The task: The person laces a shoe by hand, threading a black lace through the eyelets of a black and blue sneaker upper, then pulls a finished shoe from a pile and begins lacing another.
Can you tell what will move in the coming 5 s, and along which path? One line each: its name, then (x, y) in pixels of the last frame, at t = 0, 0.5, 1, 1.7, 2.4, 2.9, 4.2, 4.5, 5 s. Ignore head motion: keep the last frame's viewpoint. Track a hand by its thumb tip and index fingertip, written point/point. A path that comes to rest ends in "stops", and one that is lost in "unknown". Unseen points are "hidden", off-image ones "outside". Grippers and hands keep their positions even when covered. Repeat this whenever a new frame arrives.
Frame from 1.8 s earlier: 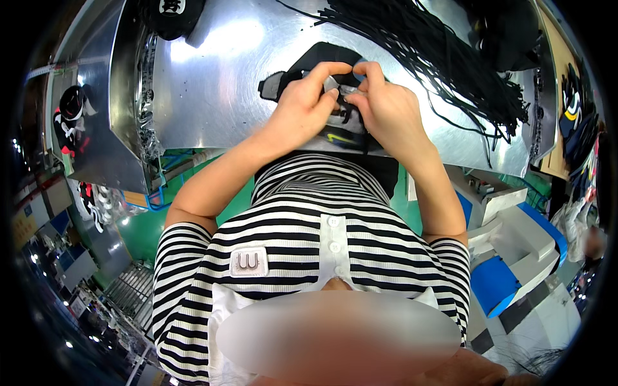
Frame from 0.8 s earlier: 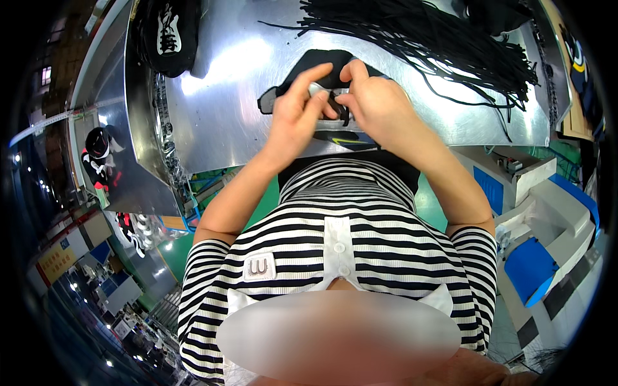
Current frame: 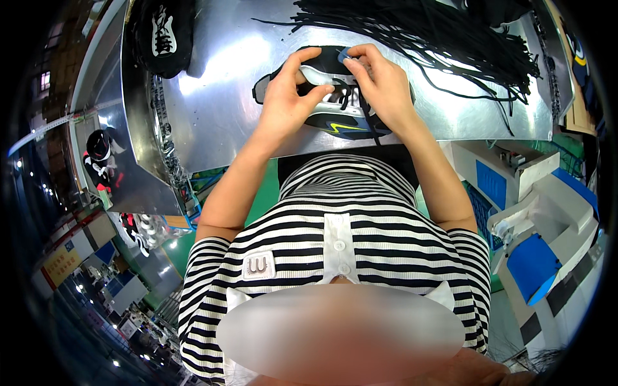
black and blue sneaker upper: (334, 92) (340, 90) (332, 85) (332, 85) (326, 73) (294, 46) (313, 79) stops
black shoelace: (353, 96) (354, 98) (354, 87) (337, 71) (356, 72) (312, 33) (326, 72) (338, 73) (346, 70)
small lacing hook tool: (355, 60) (350, 55) (366, 38) (361, 70) (383, 85) hidden (360, 72) (365, 68) (363, 97)
left hand: (326, 90)/(317, 53) (325, 99)/(332, 67) (337, 113)/(327, 88) (317, 70)/(321, 50) (338, 95)/(335, 80) (315, 57)/(302, 48) (331, 87)/(326, 78) (341, 93)/(327, 81) (339, 92)/(323, 84)
right hand: (348, 63)/(352, 57) (349, 61)/(354, 58) (359, 43)/(363, 43) (345, 78)/(346, 69) (370, 94)/(379, 83) (367, 167)/(350, 154) (347, 77)/(345, 68) (347, 66)/(347, 59) (361, 101)/(365, 94)

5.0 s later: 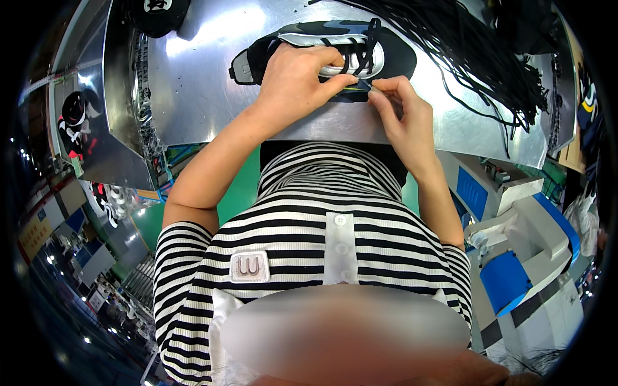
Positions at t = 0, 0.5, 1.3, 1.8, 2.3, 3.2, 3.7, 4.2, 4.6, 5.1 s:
black and blue sneaker upper: (326, 60) (340, 72) (332, 73) (344, 84) (330, 73) (328, 77) (333, 73) (337, 70) (342, 64) (348, 64)
black shoelace: (361, 58) (361, 69) (360, 102) (374, 93) (350, 78) (351, 94) (345, 91) (359, 78) (350, 57) (352, 78)
small lacing hook tool: (375, 90) (369, 82) (380, 66) (555, 77) (392, 68) (367, 80) (347, 62) (392, 69) (365, 77) (369, 154)
left hand: (349, 80)/(332, 67) (355, 97)/(349, 85) (343, 101)/(345, 92) (342, 103)/(346, 96) (335, 60)/(328, 35) (341, 80)/(341, 50) (336, 73)/(339, 39) (341, 62)/(330, 18) (345, 60)/(343, 27) (344, 29)/(344, 24)
right hand: (372, 94)/(377, 87) (362, 87)/(372, 81) (363, 70)/(364, 57) (544, 56)/(544, 41) (366, 74)/(364, 69) (369, 91)/(377, 83) (342, 71)/(357, 61) (375, 67)/(380, 54) (361, 79)/(354, 62) (343, 144)/(338, 133)

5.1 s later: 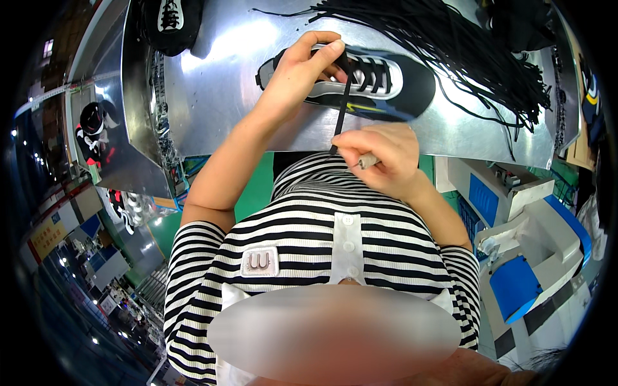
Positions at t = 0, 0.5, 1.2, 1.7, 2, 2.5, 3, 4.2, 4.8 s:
black and blue sneaker upper: (348, 77) (346, 74) (346, 77) (348, 72) (348, 72) (352, 74) (355, 73) (354, 93) (353, 92)
black shoelace: (348, 91) (365, 73) (360, 80) (369, 71) (370, 71) (372, 73) (370, 73) (363, 93) (372, 93)
small lacing hook tool: (367, 161) (383, 103) (391, 88) (372, 102) (371, 102) (369, 102) hidden (385, 79) (405, 79)
left hand: (340, 45)/(342, 39) (332, 101)/(332, 78) (350, 100)/(344, 82) (350, 95)/(343, 78) (351, 100)/(346, 82) (348, 97)/(346, 81) (356, 111)/(360, 92) (355, 72)/(344, 83) (356, 81)/(354, 77)
right hand: (344, 152)/(337, 142) (357, 102)/(359, 102) (366, 80)/(370, 80) (371, 108)/(381, 107) (369, 107)/(378, 107) (369, 107)/(378, 110) (362, 96)/(371, 102) (369, 82)/(373, 78) (387, 76)/(389, 76)

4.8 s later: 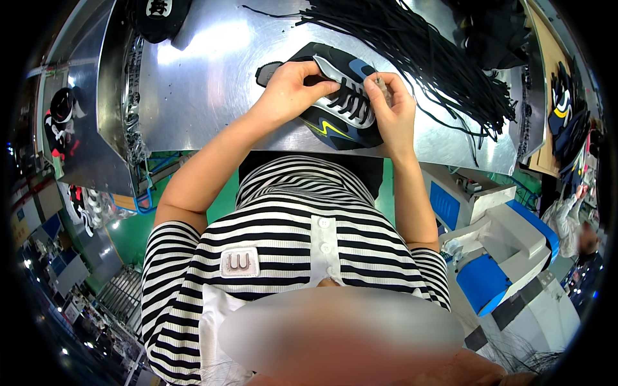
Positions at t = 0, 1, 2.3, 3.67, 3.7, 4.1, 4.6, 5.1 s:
black and blue sneaker upper: (330, 96) (181, 30) outside outside outside outside stops
black shoelace: (348, 98) hidden outside outside outside outside stops
small lacing hook tool: (381, 88) (329, 39) (319, 81) (331, 83) (329, 81) (331, 86) (337, 99) (338, 91)
stack of laced black sneaker uppers: (159, 16) (159, 16) outside outside stops
left hand: (335, 86)/(332, 83) (191, 19)/(179, 3) outside outside outside unknown
right hand: (364, 84)/(366, 84) (315, 38)/(316, 43) (311, 81)/(316, 78) (320, 81)/(323, 77) (319, 81)/(323, 77) (319, 86)/(323, 80) (324, 99)/(327, 94) (326, 89)/(329, 86)

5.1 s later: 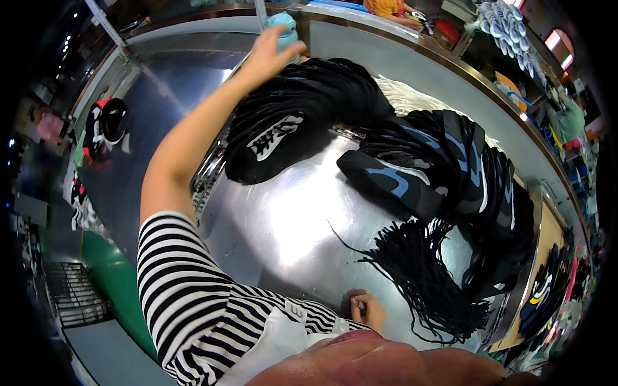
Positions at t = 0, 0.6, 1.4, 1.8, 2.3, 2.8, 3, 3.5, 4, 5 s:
black and blue sneaker upper: (275, 141) (287, 101) (271, 113) stops
black shoelace: (274, 137) (291, 92) (272, 103) stops
small lacing hook tool: (361, 306) (382, 299) (414, 285) (518, 198) (477, 231) (413, 267) (381, 250) (386, 227) hidden hidden
black and blue sneaker upper: hidden hidden hidden hidden hidden (319, 324) (338, 328) (316, 283) (333, 307) (341, 292)
black shoelace: hidden hidden hidden hidden hidden hidden hidden (374, 251) hidden (395, 359)
stack of laced black sneaker uppers: (304, 106) (320, 84) (344, 195) stops
stack of unlaced black and blue sneaker uppers: (435, 169) (435, 169) (448, 168) (447, 161) (437, 188) (433, 197) stops
left hand: (301, 54)/(287, 20) (268, 80)/(286, 65) (429, 208)/(411, 184) (443, 169)/(441, 170) (425, 217)/(421, 196) (284, 302)/(347, 296) (273, 316)/(298, 312) (273, 264)/(284, 254) (306, 291)/(310, 288) (360, 282)/(363, 279)
right hand: (353, 301)/(356, 301) (356, 290)/(360, 291) (409, 282)/(406, 281) (511, 194)/(517, 195) (478, 210)/(484, 199) (407, 271)/(410, 262) (373, 254)/(374, 245) (373, 238)/(375, 231) unknown

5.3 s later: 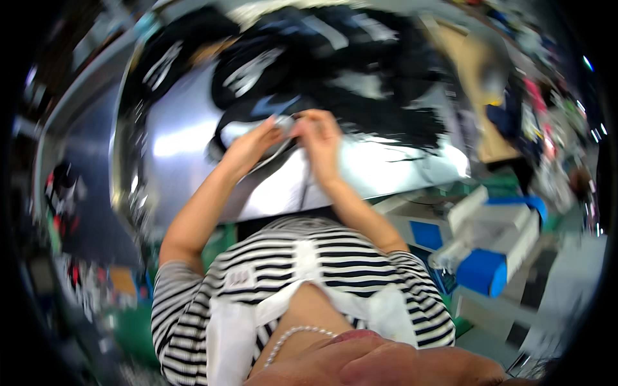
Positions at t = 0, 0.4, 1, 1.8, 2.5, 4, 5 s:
small lacing hook tool: hidden (303, 154) (312, 164) (284, 145) (317, 114) (300, 128) (291, 168)
black and blue sneaker upper: (266, 130) (261, 137) (264, 144) (252, 165) (251, 146) (263, 159) (267, 158)
black shoelace: (307, 169) (294, 166) (299, 177) (297, 186) (285, 176) (286, 135) (284, 152)
left hand: (268, 118)/(283, 122) (265, 130)/(280, 130) (274, 143)/(279, 142) (275, 160)/(275, 149) (264, 170)/(261, 157) (282, 161)/(274, 158) (279, 170)/(280, 163)
right hand: (303, 120)/(299, 116) (290, 152)/(285, 152) (295, 165)/(299, 154) (283, 150)/(287, 140) (300, 118)/(306, 116) (282, 130)/(282, 124) (292, 170)/(297, 165)

